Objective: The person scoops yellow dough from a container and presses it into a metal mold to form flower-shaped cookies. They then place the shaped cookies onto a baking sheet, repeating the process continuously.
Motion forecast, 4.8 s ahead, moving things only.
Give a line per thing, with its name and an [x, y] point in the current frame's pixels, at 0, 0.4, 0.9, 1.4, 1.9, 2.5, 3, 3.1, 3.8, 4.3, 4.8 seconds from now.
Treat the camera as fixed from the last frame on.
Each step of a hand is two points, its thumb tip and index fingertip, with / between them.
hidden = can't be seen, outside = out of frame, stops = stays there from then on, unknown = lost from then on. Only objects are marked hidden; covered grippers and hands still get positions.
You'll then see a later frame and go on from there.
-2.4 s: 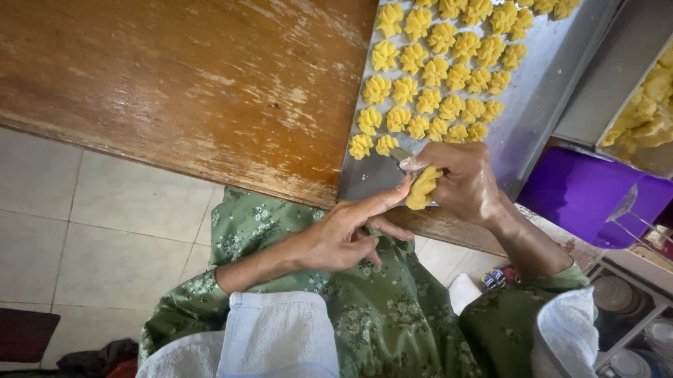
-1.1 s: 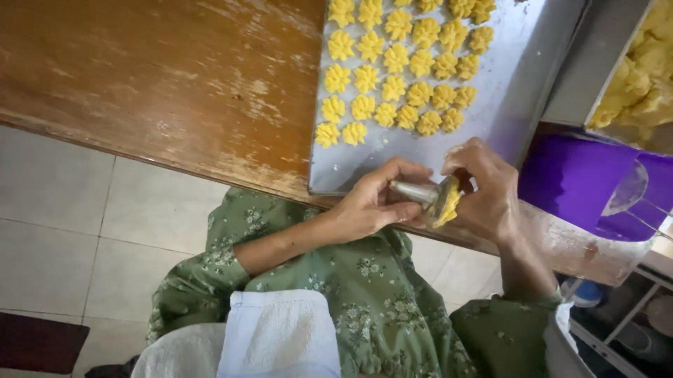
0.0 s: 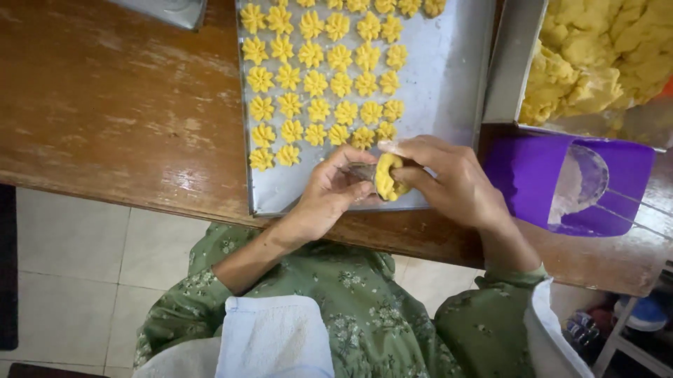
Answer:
metal cone nozzle mold: [366, 173] [361, 173] [373, 155] [361, 161] [347, 153] [331, 160] [311, 161] [309, 160] [315, 161] stops
small lump of yellow dough: [388, 176] [375, 172] [367, 167] [361, 168] [353, 177] [339, 182] [330, 178] [330, 177] [344, 182] [337, 180] [341, 188]
left hand: [373, 181]/[376, 154] [367, 176]/[373, 143] [356, 171]/[364, 136] [361, 171]/[371, 140] [344, 181]/[366, 153] [310, 217]/[327, 173] [295, 228]/[314, 168] [292, 228]/[313, 166] [287, 228]/[309, 164] [290, 230]/[310, 163] [293, 237]/[313, 174]
right hand: [390, 171]/[389, 146] [384, 166]/[389, 155] [380, 179]/[387, 149] [378, 195]/[374, 191] [354, 187]/[364, 160] [343, 182]/[338, 165] [338, 164]/[315, 162] [341, 164]/[314, 162] [347, 169]/[332, 171] [323, 167]/[331, 169] [324, 176]/[339, 174]

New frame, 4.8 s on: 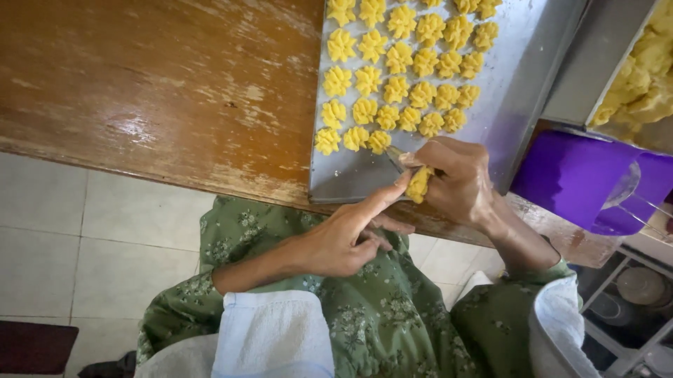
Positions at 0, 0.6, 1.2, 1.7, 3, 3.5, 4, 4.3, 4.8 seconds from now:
metal cone nozzle mold: [401, 161] [448, 194] [452, 193] [442, 187] [451, 167] [448, 157] [425, 150] [418, 150] [421, 155]
small lump of yellow dough: [419, 185] [463, 203] [475, 205] [465, 198] [444, 182] [459, 177] [439, 172] [435, 170] [440, 176]
left hand: [378, 239]/[409, 174] [432, 216]/[449, 170] [444, 197]/[453, 175] [431, 188]/[442, 171] [434, 189]/[457, 153] [425, 212]/[455, 165] [397, 217]/[435, 160] [392, 218]/[432, 154] [395, 224]/[433, 161]
right hand: [400, 169]/[418, 170] [453, 169]/[465, 170] [470, 178]/[468, 179] [478, 177]/[472, 170] [457, 201]/[458, 189] [453, 186]/[457, 156] [444, 168]/[432, 154] [437, 160]/[426, 152] [424, 163]/[434, 163]

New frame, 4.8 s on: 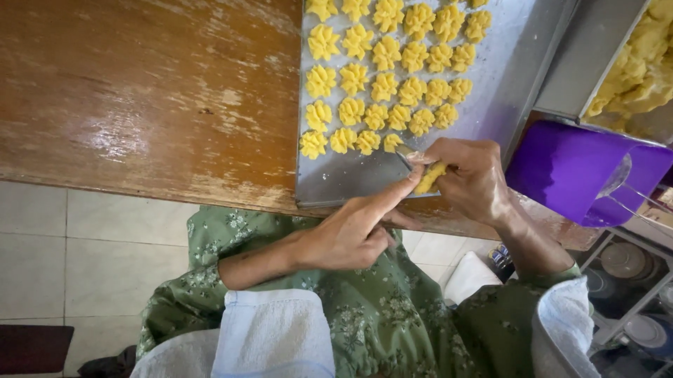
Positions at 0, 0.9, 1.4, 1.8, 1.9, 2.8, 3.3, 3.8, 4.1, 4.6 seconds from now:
metal cone nozzle mold: [409, 158] [406, 156] [427, 170] [437, 204] [434, 206] [442, 170] [443, 172] [480, 160] [471, 159] [476, 166]
small lump of yellow dough: [429, 176] [424, 175] [447, 187] [465, 214] [460, 211] [467, 173] [458, 174] [466, 173] [456, 169] [463, 175]
left hand: [384, 231]/[422, 166] [380, 232]/[415, 166] [396, 246]/[435, 182] [432, 221]/[445, 182] [436, 220]/[443, 187] [445, 179]/[451, 154] [460, 190]/[477, 150] [459, 185]/[472, 147] [447, 174]/[452, 140] [454, 180]/[474, 154]
right hand: [413, 164]/[423, 164] [399, 160]/[419, 163] [426, 175]/[433, 166] [445, 197]/[461, 180] [444, 191]/[457, 178] [494, 170]/[504, 156] [451, 169]/[470, 152] [488, 173]/[488, 168] [449, 165]/[457, 160] [457, 184]/[487, 165]

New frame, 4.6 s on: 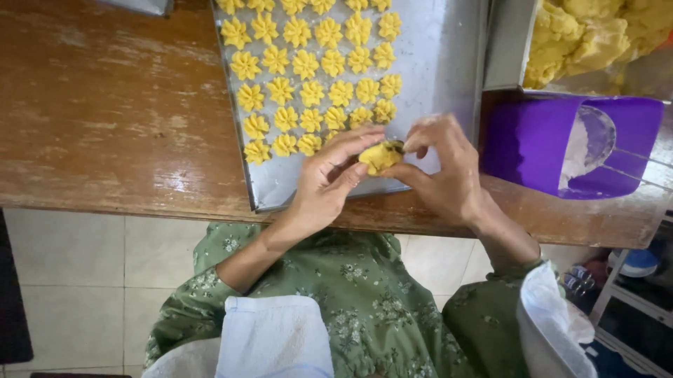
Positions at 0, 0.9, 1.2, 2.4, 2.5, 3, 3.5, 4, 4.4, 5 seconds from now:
metal cone nozzle mold: [389, 148] [368, 148] [363, 147] [365, 152] [365, 151] [378, 157] [382, 153] [407, 146] [399, 197] [373, 156]
small lump of yellow dough: [380, 159] [384, 168] [382, 164] [385, 168] [383, 166] [399, 174] [398, 157] [430, 149] [421, 201] [397, 162]
left hand: [368, 163]/[380, 135] [351, 210]/[374, 164] [346, 216]/[368, 162] [344, 219]/[368, 159] [344, 220]/[367, 161] [357, 226]/[380, 167] [354, 221]/[361, 149] [357, 223]/[364, 151] [383, 212]/[391, 175] [372, 163]/[375, 139]
right hand: [380, 169]/[403, 146] [382, 165]/[375, 151] [380, 158]/[371, 151] [366, 160]/[381, 161] [364, 159]/[380, 160] [378, 169]/[394, 163] [391, 150]/[379, 137] [401, 143]/[406, 127] [406, 182]/[405, 171] [406, 135]/[396, 147]

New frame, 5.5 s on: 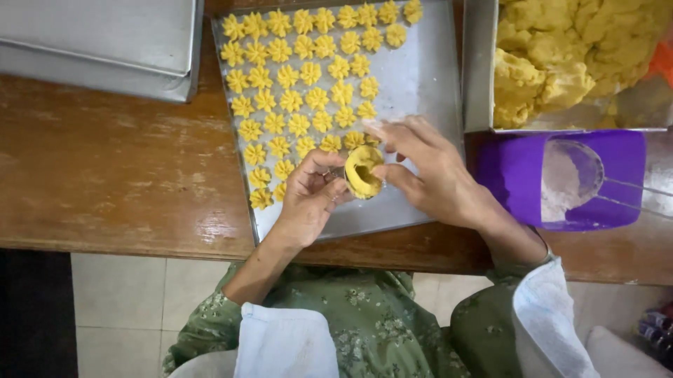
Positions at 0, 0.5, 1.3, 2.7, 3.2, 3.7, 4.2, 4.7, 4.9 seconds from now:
metal cone nozzle mold: [348, 172] [342, 172] [343, 173] [366, 160] [384, 189] stops
small lump of yellow dough: [364, 171] [358, 178] [361, 175] [375, 179] [401, 205] [400, 194] stops
left hand: [344, 179]/[345, 162] [344, 175]/[342, 159] [340, 171]/[343, 150] [347, 195]/[356, 168] [367, 240]/[390, 200] [364, 245]/[384, 188] [365, 249]/[385, 194] stops
right hand: [373, 164]/[370, 132] [361, 175]/[367, 160] [368, 171]/[360, 167] [377, 191]/[380, 164] [399, 212]/[394, 189] [395, 190]/[389, 182] [398, 185]/[393, 185] [391, 189]/[397, 191] [385, 187]/[394, 188]

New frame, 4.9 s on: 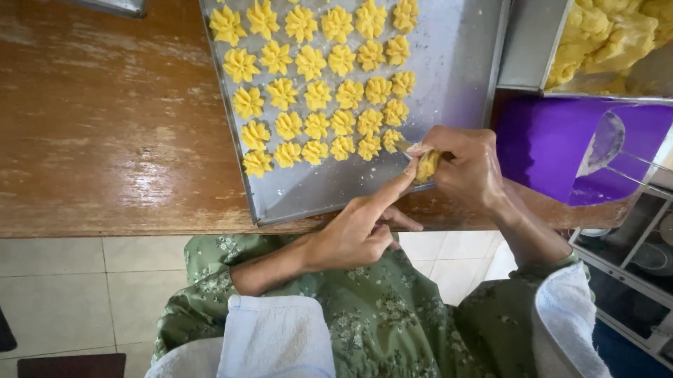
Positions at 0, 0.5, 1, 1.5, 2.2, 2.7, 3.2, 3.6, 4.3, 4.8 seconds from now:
metal cone nozzle mold: [409, 150] [414, 155] [417, 147] [422, 145] [406, 175] [409, 172] [434, 155] [421, 151] [420, 176] [412, 162]
small lump of yellow dough: [427, 166] [433, 170] [437, 152] [444, 146] [425, 189] [428, 191] [444, 173] [427, 168] [430, 195] [425, 181]
left hand: [385, 227]/[415, 164] [388, 236]/[420, 165] [391, 232]/[407, 154] [391, 225]/[401, 145] [406, 191]/[412, 150] [403, 180]/[398, 152] [420, 159]/[420, 136] [411, 168]/[417, 135] [416, 182]/[423, 160] [405, 173]/[413, 146]
right hand: [407, 152]/[419, 154] [416, 155]/[425, 155] [418, 153]/[419, 132] [426, 145]/[424, 127] [419, 154]/[428, 154] [450, 167]/[434, 161] [487, 169]/[476, 149] [604, 138]/[615, 140] [593, 141]/[609, 139] [629, 158]/[619, 157]

